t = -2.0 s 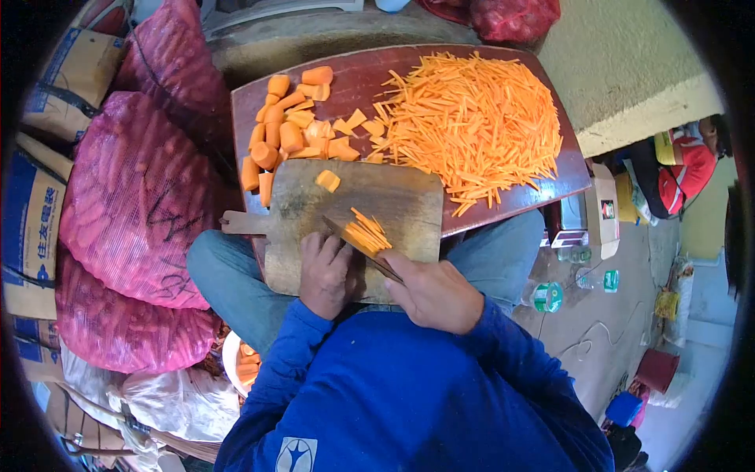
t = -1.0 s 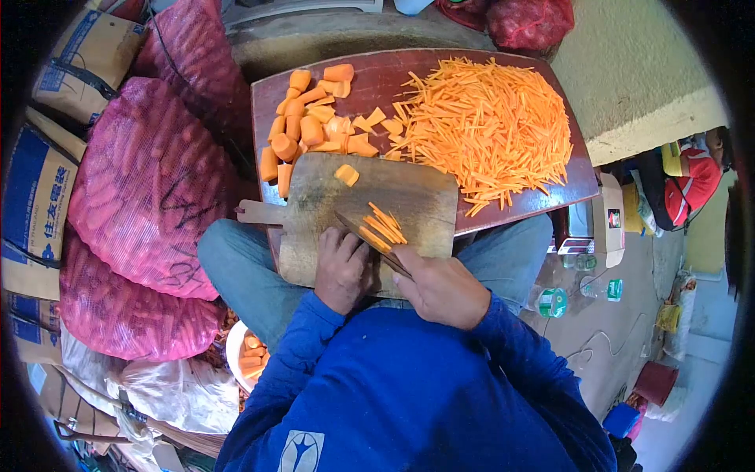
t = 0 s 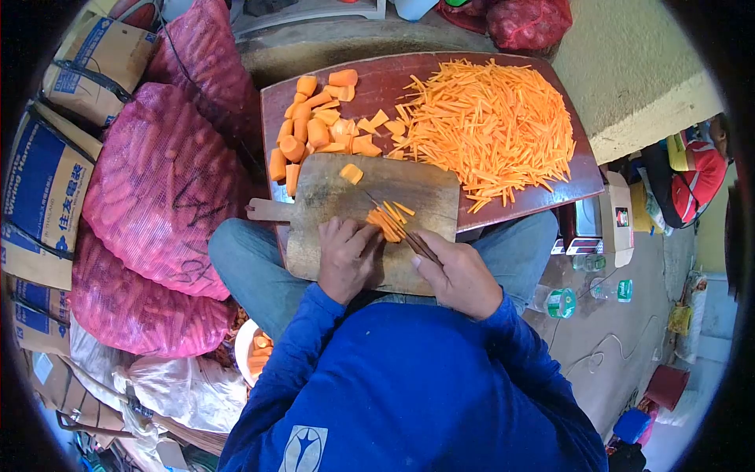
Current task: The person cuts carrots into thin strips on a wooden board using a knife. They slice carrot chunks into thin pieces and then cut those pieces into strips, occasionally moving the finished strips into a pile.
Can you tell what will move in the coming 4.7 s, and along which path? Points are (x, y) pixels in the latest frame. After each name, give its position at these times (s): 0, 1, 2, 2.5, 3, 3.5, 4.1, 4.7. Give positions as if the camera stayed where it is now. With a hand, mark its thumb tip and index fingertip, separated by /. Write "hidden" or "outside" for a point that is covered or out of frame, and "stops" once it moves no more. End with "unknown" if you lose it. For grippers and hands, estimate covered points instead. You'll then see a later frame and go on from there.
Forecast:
kitchen knife: (403, 231) (439, 202) (439, 202) (442, 203) (419, 247) (400, 237) (410, 249) (376, 223)
bunch of sliced carrot: hidden hidden hidden (394, 224) (392, 225) (394, 228) (394, 233) (378, 216)
left hand: (375, 241)/(375, 229) (364, 187)/(359, 173) (361, 144)/(365, 141) (404, 253)/(407, 240) (381, 256)/(392, 234) stops
right hand: (418, 260)/(414, 235) (450, 225)/(449, 215) (449, 232)/(450, 224) (450, 228)/(451, 222) (438, 286)/(434, 258) (423, 275)/(420, 248) (431, 285)/(429, 258) (398, 259)/(396, 228)

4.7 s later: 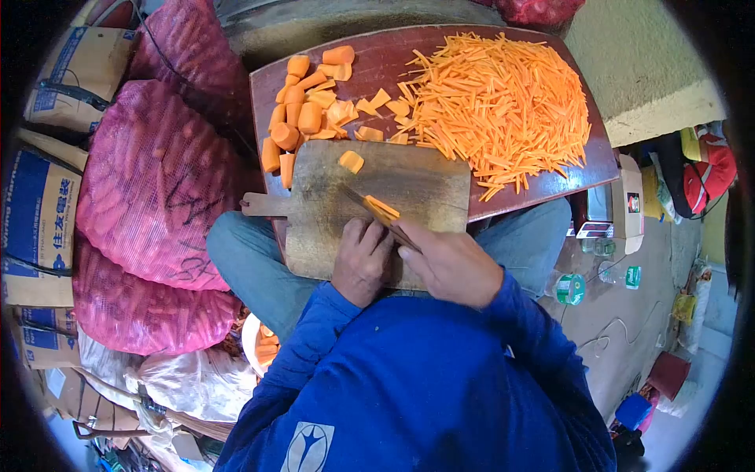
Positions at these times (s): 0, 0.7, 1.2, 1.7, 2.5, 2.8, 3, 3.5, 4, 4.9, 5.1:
kitchen knife: (380, 218) (405, 245) (387, 232) (378, 225) (398, 240) (406, 230) (468, 148) (433, 208) (426, 215) (439, 206) (436, 204)
bunch of sliced carrot: (382, 209) (390, 223) (387, 218) (381, 213) (387, 217) (383, 206) hidden hidden hidden hidden hidden
bunch of sliced carrot: hidden hidden hidden hidden hidden hidden hidden hidden hidden (387, 186) (397, 227)
left hand: (388, 255)/(393, 228) (386, 254)/(390, 232) (386, 255)/(390, 233) (387, 252)/(389, 232) (381, 237)/(379, 228) (351, 222)/(348, 213) (358, 200)/(352, 182) (350, 152)/(357, 134) (332, 109)/(331, 97) (377, 198)/(388, 183) (386, 231)/(388, 211)
right hand: (405, 259)/(402, 223) (429, 284)/(427, 252) (412, 273)/(411, 244) (400, 263)/(398, 234) (420, 279)/(415, 244) (432, 258)/(429, 238) (480, 187)/(484, 163) (448, 243)/(445, 221) (436, 252)/(439, 221) (452, 239)/(452, 218) (452, 236)/(450, 218)

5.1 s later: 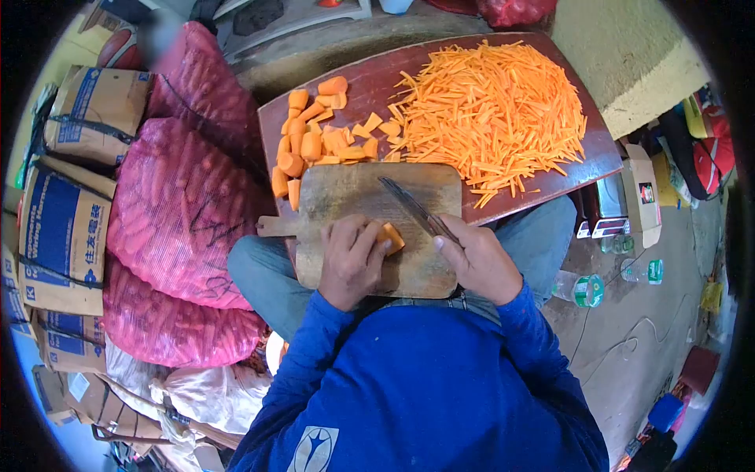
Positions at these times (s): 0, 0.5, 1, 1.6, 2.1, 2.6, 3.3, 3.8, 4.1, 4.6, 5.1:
kitchen knife: (421, 214) (401, 242) (388, 233) (389, 238) (396, 252) (382, 238) (385, 243) (382, 239) (376, 236) (392, 252) (389, 267)
bunch of sliced carrot: (389, 238) (392, 229) (391, 226) (384, 221) (385, 225) (382, 224) (382, 225) (380, 223) (380, 223) (376, 230) (376, 230)
left hand: (381, 243)/(379, 224) (386, 256)/(390, 236) (385, 258)/(392, 235) (383, 258)/(388, 236) (382, 259)/(383, 236) (381, 259)/(381, 236) (381, 261)/(379, 238) (381, 260)/(380, 240) (378, 261)/(377, 242) (410, 373)/(400, 353) (409, 386)/(409, 362)
right hand: (437, 242)/(436, 226) (422, 277)/(419, 242) (405, 269)/(407, 239) (409, 276)/(411, 251) (411, 286)/(416, 264) (398, 272)/(402, 247) (401, 277)/(403, 253) (403, 273)/(402, 251) (396, 264)/(396, 243) (410, 290)/(406, 258) (408, 303)/(403, 273)

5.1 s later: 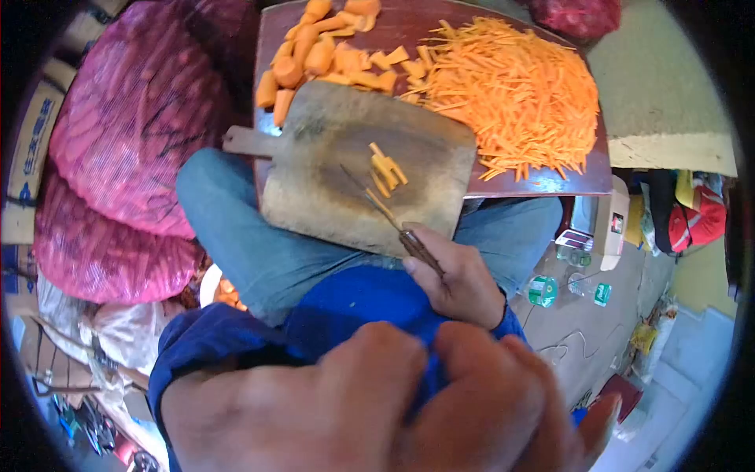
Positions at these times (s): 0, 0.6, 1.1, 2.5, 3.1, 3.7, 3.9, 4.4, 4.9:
kitchen knife: (390, 218) (487, 134) (450, 174) (417, 187) (383, 174) (394, 186) (387, 182) (383, 178) (393, 193)
left hand: (454, 382)/(477, 357) (352, 109)/(350, 93) (356, 72)/(366, 62) (386, 192)/(382, 163) (370, 199)/(379, 175) (365, 198)/(375, 175) (366, 196)/(376, 171) (363, 197)/(372, 173) (360, 195)/(369, 173)
right hand: (405, 266)/(405, 230) (491, 165)/(494, 147) (457, 217)/(462, 189) (429, 225)/(426, 194) (394, 220)/(398, 184) (412, 235)/(414, 199) (402, 227)/(407, 197) (399, 221)/(399, 189) (412, 237)/(415, 203)

